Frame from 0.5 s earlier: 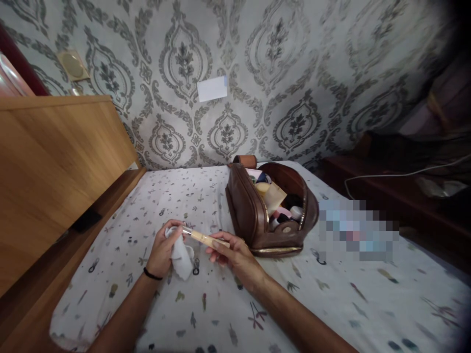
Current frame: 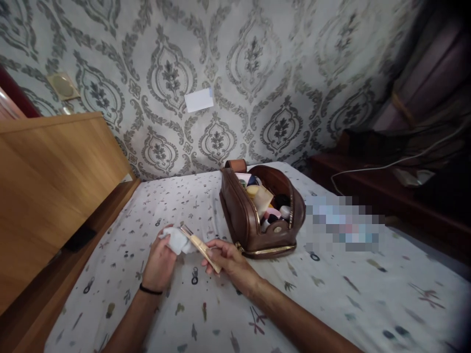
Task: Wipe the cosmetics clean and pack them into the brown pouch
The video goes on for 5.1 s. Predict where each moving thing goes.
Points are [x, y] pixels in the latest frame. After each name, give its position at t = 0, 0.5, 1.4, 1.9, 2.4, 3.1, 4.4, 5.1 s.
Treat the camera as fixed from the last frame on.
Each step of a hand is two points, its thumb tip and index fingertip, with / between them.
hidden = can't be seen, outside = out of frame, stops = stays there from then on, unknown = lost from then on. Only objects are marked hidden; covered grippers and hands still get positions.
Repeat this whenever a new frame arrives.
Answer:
beige cosmetic tube with silver cap: [201, 248] [195, 252] [200, 243] [194, 248] [194, 251] [192, 247] [187, 256] [198, 253]
white wipe: [177, 240] [191, 243] [191, 239] [191, 238] [194, 246] [194, 243] [193, 258] [183, 263]
left hand: [171, 231]/[172, 226] [183, 234]/[185, 228] unknown
right hand: [205, 250]/[203, 250] [198, 260]/[198, 264] [204, 250]/[206, 256] [202, 264]/[206, 269] [203, 266]/[206, 272] [196, 266]/[205, 264] [201, 257]/[203, 255] [208, 243]/[212, 246]

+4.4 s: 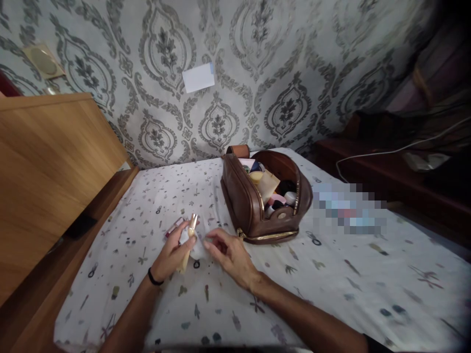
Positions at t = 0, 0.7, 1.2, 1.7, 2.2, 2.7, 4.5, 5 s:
beige cosmetic tube with silver cap: [188, 243] [200, 240] [190, 234] [201, 227] [190, 234] [187, 233] [213, 242] [222, 254]
white wipe: [195, 245] [185, 250] [170, 226] [176, 225] [181, 225] [179, 224] hidden hidden
left hand: [199, 242]/[199, 223] [193, 245]/[193, 228] [171, 217]/[170, 224] unknown
right hand: [203, 244]/[205, 242] [210, 230]/[213, 233] [201, 244]/[202, 246] [206, 239]/[204, 235] [199, 250]/[196, 239] [200, 248]/[201, 235] [220, 230]/[217, 229] [213, 242]/[208, 244]

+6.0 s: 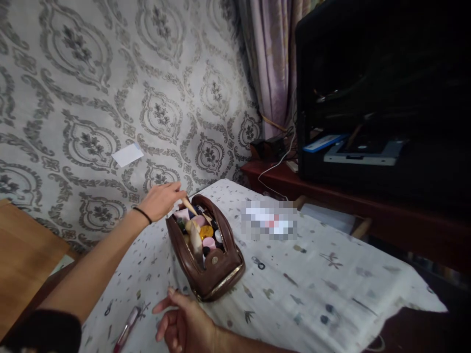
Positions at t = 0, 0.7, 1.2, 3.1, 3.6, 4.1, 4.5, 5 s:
beige cosmetic tube with silver cap: [189, 206] [204, 217] stops
white wipe: [177, 203] [177, 204] [177, 204] [145, 306] [146, 299] [142, 298] [139, 297] [147, 299]
pink lip gloss tube: [127, 329] [127, 329] [127, 329] [156, 318] [158, 301] [154, 322] [156, 313] [156, 314]
left hand: [169, 199]/[182, 198] [195, 203]/[199, 208] [176, 197]/[186, 195] [147, 304]/[144, 296] [154, 304]/[152, 289] unknown
right hand: [169, 280]/[153, 312] [167, 279]/[151, 314] [166, 282]/[155, 311] [145, 349]/[156, 324] [157, 311]/[163, 305] [150, 321]/[158, 314] [150, 315]/[157, 313] [153, 310]/[155, 313]

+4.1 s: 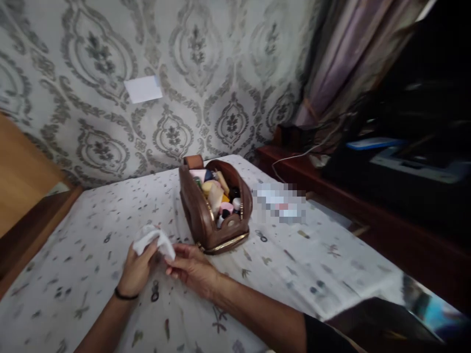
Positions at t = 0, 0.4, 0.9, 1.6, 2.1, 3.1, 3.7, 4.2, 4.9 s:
white wipe: [150, 238] [147, 236] [157, 240] [155, 237] [147, 236] [155, 245] [154, 246] [158, 253] [151, 248]
pink lip gloss tube: [165, 260] [162, 254] [160, 255] [159, 257] [159, 246] [159, 246] [154, 262] [157, 246] [155, 254]
right hand: [164, 259]/[166, 254] [163, 254]/[165, 253] [166, 251]/[164, 253] [156, 264]/[165, 256] [164, 249]/[164, 251] [167, 245]/[167, 250] [156, 262]/[160, 261] [160, 256]/[169, 254] [159, 256]/[164, 260]

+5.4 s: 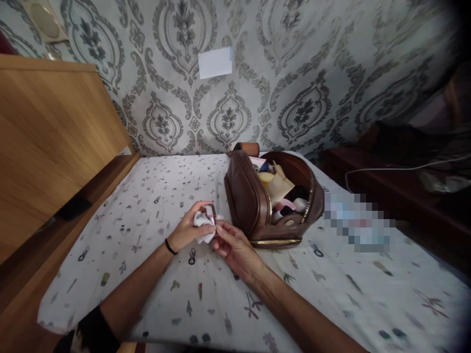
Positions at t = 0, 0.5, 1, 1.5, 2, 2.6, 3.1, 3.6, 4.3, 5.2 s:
white wipe: [204, 227] [197, 220] [197, 222] [203, 229] [202, 224] [199, 224] [196, 228] [207, 219] [294, 149] [282, 159]
pink lip gloss tube: [213, 220] [208, 225] [209, 226] [214, 224] [217, 225] [218, 225] [214, 219] [219, 215] [289, 157] [272, 179]
left hand: [216, 225]/[213, 205] [205, 209]/[209, 211] [205, 208]/[209, 214] [209, 213]/[215, 224] [214, 220]/[215, 213] [210, 214]/[212, 213] [211, 223]/[209, 220] [214, 217]/[224, 211] [304, 148]/[311, 152] [273, 153]/[293, 164]
right hand: [215, 225]/[212, 226] [209, 233]/[206, 227] [206, 236]/[204, 230] [209, 233]/[212, 225] [220, 221]/[214, 216] [214, 228]/[213, 217] [226, 228]/[220, 226] [241, 227]/[225, 217] [215, 234]/[213, 229] [207, 249]/[205, 244]

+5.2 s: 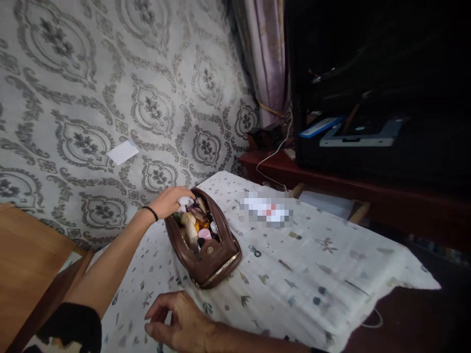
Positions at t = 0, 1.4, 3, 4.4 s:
left hand: [175, 203]/[195, 201] [142, 292]/[138, 278] [161, 203]/[171, 201] unknown
right hand: [146, 335]/[145, 329] [157, 325]/[156, 330] [184, 180]/[184, 189] [181, 188]/[180, 190]

